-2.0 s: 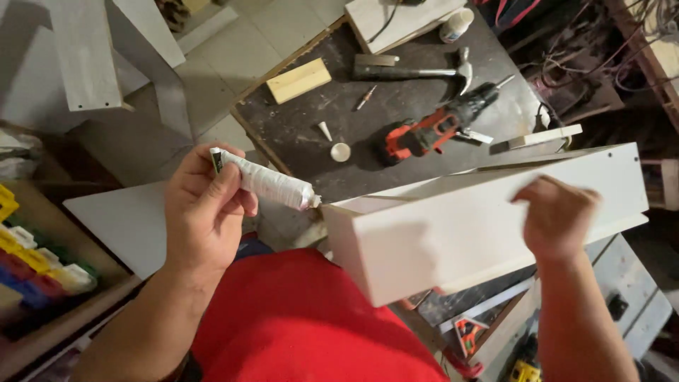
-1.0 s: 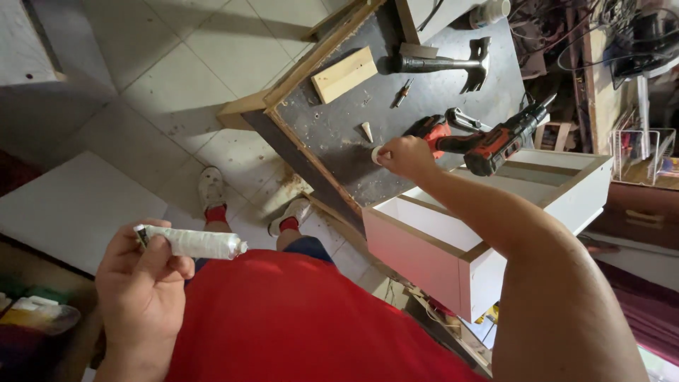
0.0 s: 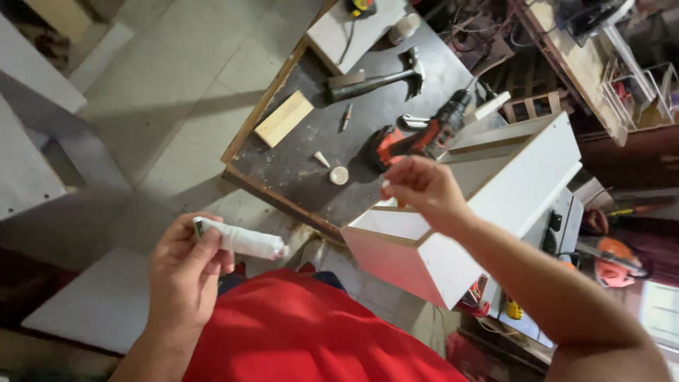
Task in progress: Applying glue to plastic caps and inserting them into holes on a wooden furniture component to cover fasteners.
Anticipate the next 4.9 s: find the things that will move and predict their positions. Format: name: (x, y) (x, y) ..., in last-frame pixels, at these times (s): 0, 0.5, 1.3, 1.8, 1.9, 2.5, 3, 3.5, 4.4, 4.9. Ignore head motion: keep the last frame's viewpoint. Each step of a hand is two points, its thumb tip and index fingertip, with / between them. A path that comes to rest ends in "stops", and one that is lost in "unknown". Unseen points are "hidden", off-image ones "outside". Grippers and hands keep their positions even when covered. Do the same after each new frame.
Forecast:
white glue tube: (241, 240) (466, 268) (513, 289) (542, 289) (550, 288) (579, 292) (604, 299) (638, 315) (646, 316) (644, 305)
small white plastic cap: (386, 185) (488, 277) (511, 290) (540, 285) (548, 286) (546, 279) (554, 279) (565, 285) (565, 283) (552, 272)
left hand: (213, 232)/(221, 227) (456, 263)/(447, 247) (507, 288)/(494, 267) (541, 288)/(527, 269) (551, 288)/(537, 270) (582, 293)/(574, 278) (609, 303)/(603, 291) (638, 323)/(639, 312) (645, 325)/(649, 315) (645, 315)/(643, 304)
right hand: (385, 190)/(388, 181) (487, 283)/(491, 271) (505, 301)/(512, 288) (535, 295)/(540, 289) (544, 293)/(550, 287) (543, 286)/(546, 274) (556, 287)/(551, 276) (566, 292)/(565, 281) (570, 290)/(561, 279) (555, 277)/(549, 269)

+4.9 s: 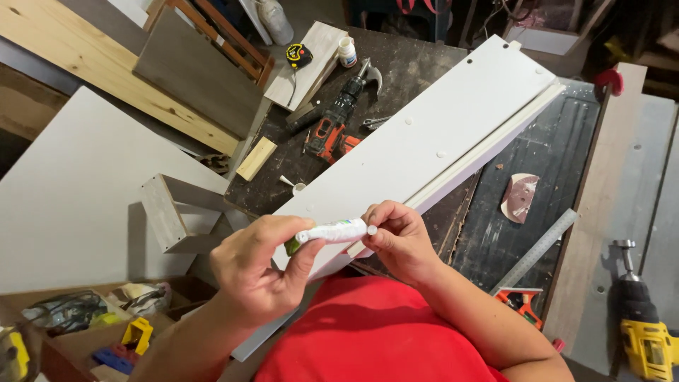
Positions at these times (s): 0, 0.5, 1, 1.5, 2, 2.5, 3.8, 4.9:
white glue tube: (331, 231) (309, 208) (297, 199) (341, 171) (351, 179) (352, 173) (258, 217) (265, 216)
small white plastic cap: (371, 229) (385, 213) (477, 142) (400, 180) (400, 186) (401, 186) hidden hidden
left hand: (318, 242)/(305, 225) (298, 214)/(285, 202) (279, 201)/(266, 191) (323, 175)/(313, 162) (335, 181)/(322, 167) (339, 179)/(329, 166) (239, 216)/(230, 212) (248, 216)/(239, 209)
right hand: (371, 234)/(372, 227) (386, 219)/(386, 212) (475, 146)/(477, 142) (404, 181)/(396, 179) (402, 188)/(396, 186) (406, 188)/(401, 182) (474, 57)/(468, 57) (482, 64)/(471, 62)

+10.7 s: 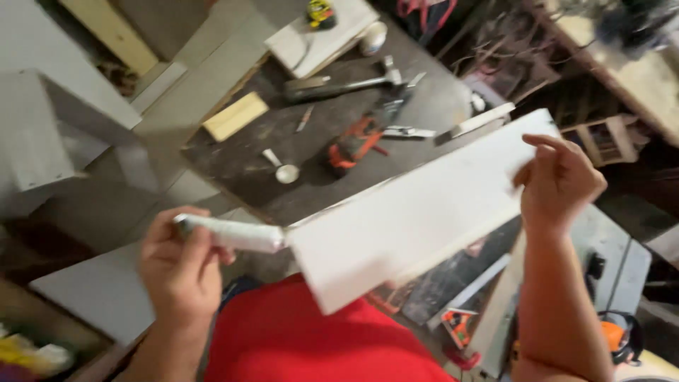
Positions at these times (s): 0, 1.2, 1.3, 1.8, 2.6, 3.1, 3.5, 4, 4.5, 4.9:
white glue tube: (231, 233) (73, 202) (75, 203) (77, 205) (122, 187) (272, 241) (435, 261) (489, 250) (521, 254) (540, 261)
small white plastic cap: hidden hidden hidden hidden (202, 213) (322, 280) (472, 280) (481, 261) (484, 253) (478, 257)
left hand: (201, 226)/(205, 222) (44, 192)/(57, 189) (46, 193)/(60, 191) (50, 193)/(63, 189) (94, 168)/(106, 160) (247, 226)/(250, 206) (424, 249)/(416, 231) (482, 246)/(471, 228) (515, 256)/(508, 236) (536, 265)/(528, 249)
right hand: (546, 145)/(526, 141) (295, 176)/(299, 177) (295, 178)/(300, 178) (307, 173)/(310, 175) (203, 211)/(212, 210) (320, 276)/(337, 319) (474, 280)/(474, 287) (474, 263)/(482, 258) (481, 260)/(486, 246) (476, 262)/(481, 248)

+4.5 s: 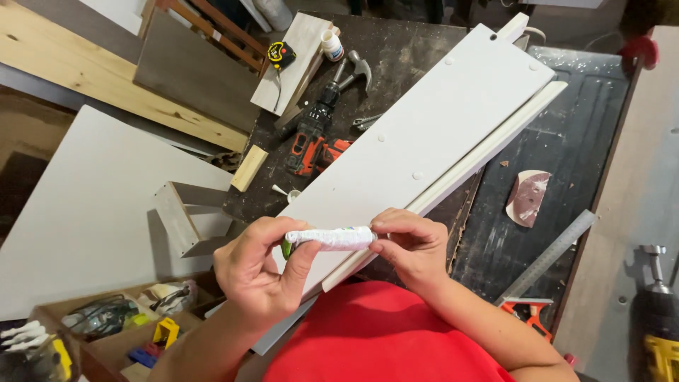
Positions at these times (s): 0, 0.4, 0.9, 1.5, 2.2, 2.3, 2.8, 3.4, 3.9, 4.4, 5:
white glue tube: (331, 239) (341, 243) (343, 248) (329, 228) (348, 215) (354, 220) (360, 226) (353, 228) (359, 231) (355, 239) (352, 250)
small white plastic cap: (376, 237) (381, 242) (382, 245) hidden hidden hidden hidden hidden hidden hidden (392, 245)
left hand: (313, 244)/(300, 226) (325, 251)/(311, 235) (326, 256)/(311, 241) (311, 236)/(297, 225) (320, 212)/(324, 205) (324, 214)/(329, 208) (329, 223)/(335, 214) (323, 224)/(325, 216) (328, 227)/(331, 218) (329, 236)/(334, 221) (332, 259)/(330, 241)
right hand: (374, 246)/(377, 228) (380, 248)/(383, 231) (384, 240)/(387, 234) (403, 217)/(404, 205) (386, 233)/(413, 217) (386, 230)/(416, 219) (381, 235)/(382, 237) (386, 235)/(391, 227) (377, 244)/(381, 243) (386, 255)/(388, 239) (391, 252)/(393, 238)

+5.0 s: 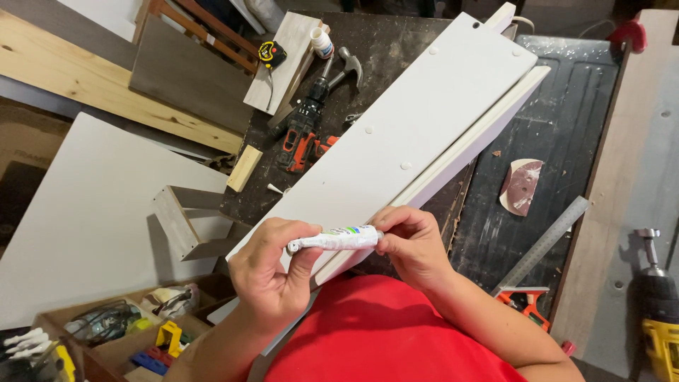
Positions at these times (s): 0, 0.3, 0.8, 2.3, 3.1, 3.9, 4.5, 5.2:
white glue tube: (335, 239) (338, 241) (339, 242) (264, 237) (268, 234) (279, 237) (286, 237) (285, 236)
small white plastic cap: (380, 236) (377, 236) (377, 233) (506, 19) (484, 20) (477, 25) hidden hidden
left hand: (314, 248)/(313, 231) (318, 250)/(318, 236) (323, 253)/(320, 239) (243, 236)/(246, 228) (249, 231)/(253, 223) (257, 235)/(265, 227) (265, 237)/(270, 227) (265, 233)/(269, 225)
right hand: (379, 243)/(381, 229) (376, 244)/(378, 230) (378, 240)/(379, 228) (507, 20)/(510, 15) (490, 24)/(486, 19) (484, 25)/(485, 22) (488, 20)/(482, 18) (494, 27)/(495, 18)

